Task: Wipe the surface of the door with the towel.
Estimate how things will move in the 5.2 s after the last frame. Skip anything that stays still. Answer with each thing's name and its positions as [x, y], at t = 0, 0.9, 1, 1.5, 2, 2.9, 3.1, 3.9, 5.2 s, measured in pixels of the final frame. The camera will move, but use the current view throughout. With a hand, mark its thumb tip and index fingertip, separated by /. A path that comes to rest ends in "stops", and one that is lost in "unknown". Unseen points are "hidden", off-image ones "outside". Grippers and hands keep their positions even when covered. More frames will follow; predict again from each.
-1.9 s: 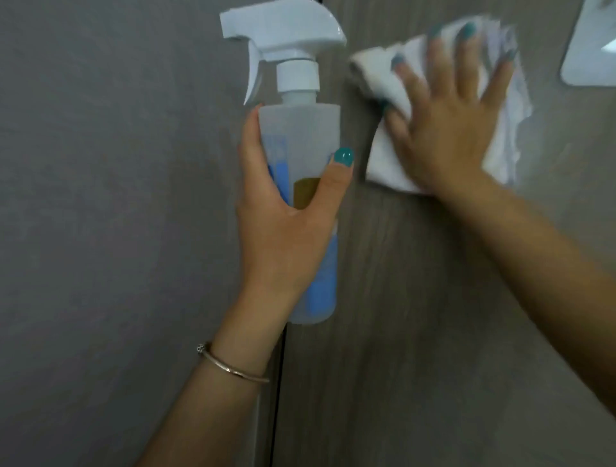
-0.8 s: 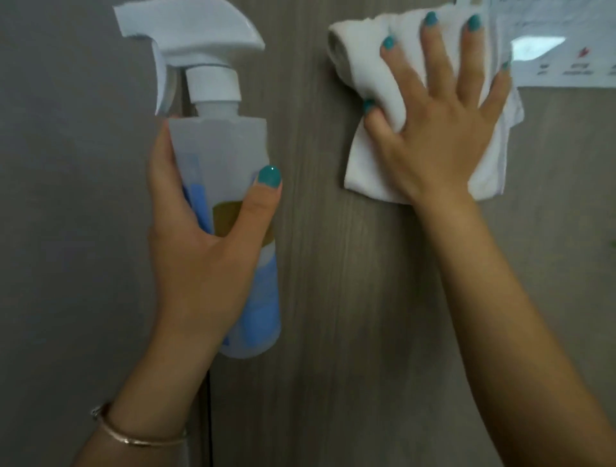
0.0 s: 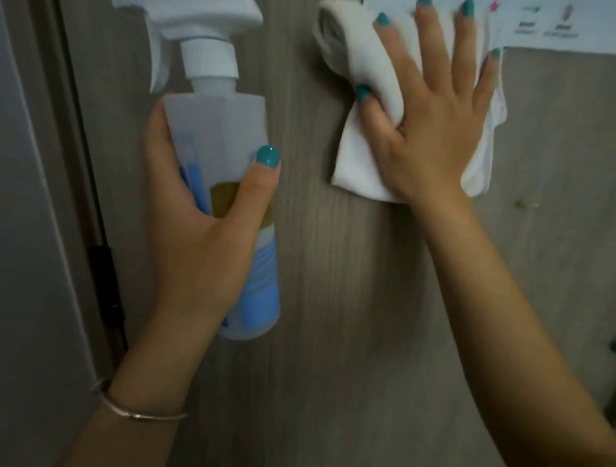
translucent spray bottle with blue label: [223, 164] [256, 177] [263, 178] [298, 187] [309, 222] [296, 217] [317, 204] [288, 189] [433, 198]
white folded towel: [419, 96] [455, 102] [445, 156] [439, 251] [411, 329] [398, 342] [425, 230] [401, 299] [555, 155]
left hand: [262, 157]/[192, 107] [293, 168]/[224, 118] [299, 169]/[231, 121] [344, 177]/[260, 123] [354, 207]/[281, 157] [334, 203]/[269, 156] [358, 192]/[277, 144] [337, 172]/[269, 117] [472, 186]/[404, 127]
right hand: [369, 84]/[393, 22] [412, 83]/[454, 23] [398, 151]/[433, 100] [393, 238]/[421, 194] [365, 331]/[380, 288] [351, 350]/[356, 310] [373, 214]/[398, 162] [357, 294]/[376, 250] [506, 151]/[525, 97]

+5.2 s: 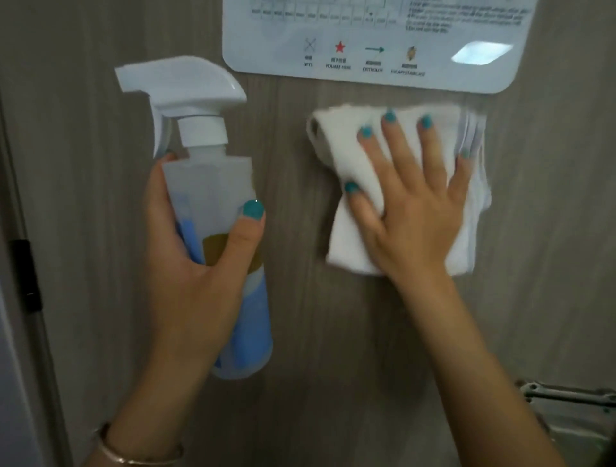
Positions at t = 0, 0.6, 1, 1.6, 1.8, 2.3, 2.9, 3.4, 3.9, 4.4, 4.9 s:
translucent spray bottle with blue label: [216, 218] [239, 221] [255, 245] [292, 199] [297, 213] [280, 202] [319, 258] [351, 262] [315, 274] [345, 250] [440, 225]
white folded towel: [404, 185] [439, 189] [400, 336] [474, 174] [395, 328] [505, 144] [440, 341] [485, 298] [417, 444] [601, 133] [531, 336]
left hand: [250, 210]/[191, 154] [283, 204]/[220, 139] [299, 245]/[241, 172] [327, 187]/[278, 136] [332, 204]/[283, 156] [313, 199]/[265, 157] [346, 254]/[304, 215] [381, 258]/[320, 220] [343, 276]/[286, 237] [375, 250]/[330, 206] [483, 225]/[430, 173]
right hand: [357, 179]/[375, 128] [396, 166]/[419, 116] [357, 332]/[371, 291] [425, 153]/[464, 102] [344, 330]/[356, 288] [464, 111]/[502, 69] [397, 319]/[420, 283] [437, 288]/[470, 251] [375, 429]/[383, 394] [573, 62]/[577, 73] [476, 333]/[487, 292]

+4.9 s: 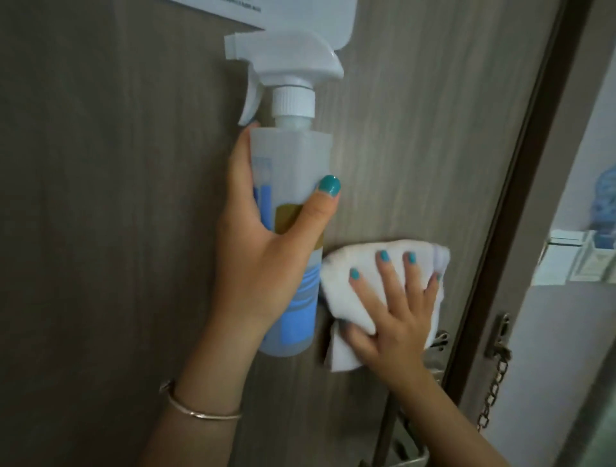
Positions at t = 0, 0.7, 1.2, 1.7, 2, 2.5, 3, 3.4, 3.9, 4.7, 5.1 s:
translucent spray bottle with blue label: [289, 190] [314, 206] [301, 230] [111, 154] outside hidden hidden hidden outside [68, 181] hidden
white folded towel: [385, 299] [478, 147] [472, 225] [384, 143] [261, 131] outside outside outside [314, 206] [424, 239] [126, 240]
left hand: [328, 185]/[274, 129] [361, 203]/[302, 139] [349, 226]/[291, 153] [150, 145]/[73, 69] outside unknown
right hand: [342, 306]/[349, 263] [465, 137]/[498, 100] [467, 207]/[491, 177] [369, 104]/[402, 66] [225, 90]/[266, 50] outside outside outside [274, 203]/[279, 153] [390, 215]/[406, 190] [29, 217]/[62, 169]

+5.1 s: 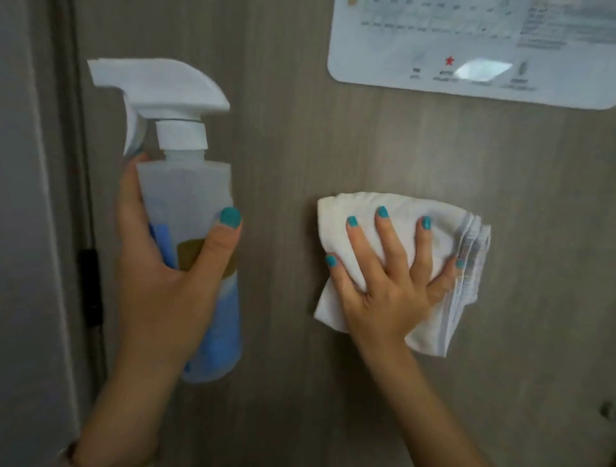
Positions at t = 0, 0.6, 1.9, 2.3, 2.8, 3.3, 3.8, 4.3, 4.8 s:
translucent spray bottle with blue label: [190, 221] outside [475, 261] [498, 266] [287, 280] outside outside outside outside
white folded towel: [401, 268] [156, 252] outside outside [379, 323] [172, 286] [174, 71] [187, 274] [188, 290]
left hand: [229, 219]/[158, 150] outside [528, 264]/[453, 202] [561, 274]/[463, 206] [337, 277]/[245, 223] outside outside outside [22, 128]/outside
right hand: [340, 246]/[359, 215] [103, 254]/[99, 220] [597, 342]/[594, 308] outside [333, 351]/[321, 319] [155, 320]/[131, 287] [93, 97]/[101, 52] [115, 318]/[98, 275] [147, 326]/[110, 277]

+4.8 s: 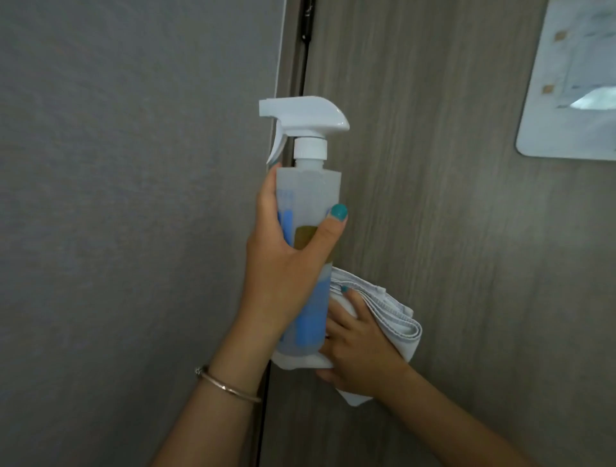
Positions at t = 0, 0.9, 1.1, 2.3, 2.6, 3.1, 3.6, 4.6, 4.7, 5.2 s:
translucent spray bottle with blue label: [308, 218] [319, 195] [330, 209] [379, 233] [407, 257] [515, 233] [556, 272] outside outside outside
white folded towel: [354, 332] [415, 222] [406, 323] [529, 202] [505, 368] outside [614, 421] outside outside outside
left hand: [342, 218]/[298, 163] [349, 185]/[304, 148] [356, 198]/[322, 162] [414, 223]/[359, 178] [444, 249]/[391, 206] [562, 230]/[482, 182] outside/[527, 205] outside outside outside
right hand: [316, 360]/[299, 313] [361, 225]/[372, 180] [357, 338]/[353, 290] [468, 190]/[472, 152] [439, 367]/[443, 321] [611, 183]/outside [538, 413]/[549, 373] outside outside outside

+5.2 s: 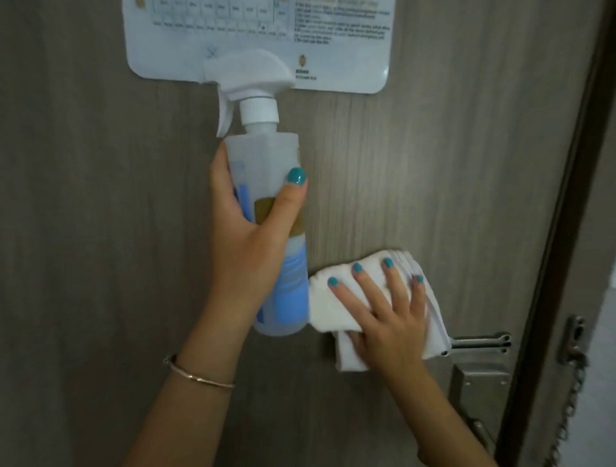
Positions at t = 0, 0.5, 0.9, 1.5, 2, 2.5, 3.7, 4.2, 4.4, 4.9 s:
translucent spray bottle with blue label: [268, 188] [308, 195] [343, 201] [348, 201] [263, 227] [260, 293] outside outside outside [162, 306]
white folded towel: [378, 308] [443, 244] [507, 189] [507, 292] [410, 350] [403, 387] [92, 390] [51, 388] [115, 397] [400, 389]
left hand: [296, 177]/[250, 134] [337, 187]/[294, 147] [375, 190]/[332, 150] [377, 195]/[337, 159] [289, 224]/[244, 189] [292, 293]/[233, 245] outside outside outside [177, 317]/[141, 271]
right hand: [344, 307]/[337, 272] [408, 243]/[422, 205] [475, 176]/[499, 135] [484, 283]/[495, 250] [382, 344]/[401, 312] [379, 385]/[407, 354] [47, 396]/[63, 354] [1, 407]/outside [86, 413]/[39, 400] [382, 372]/[420, 353]

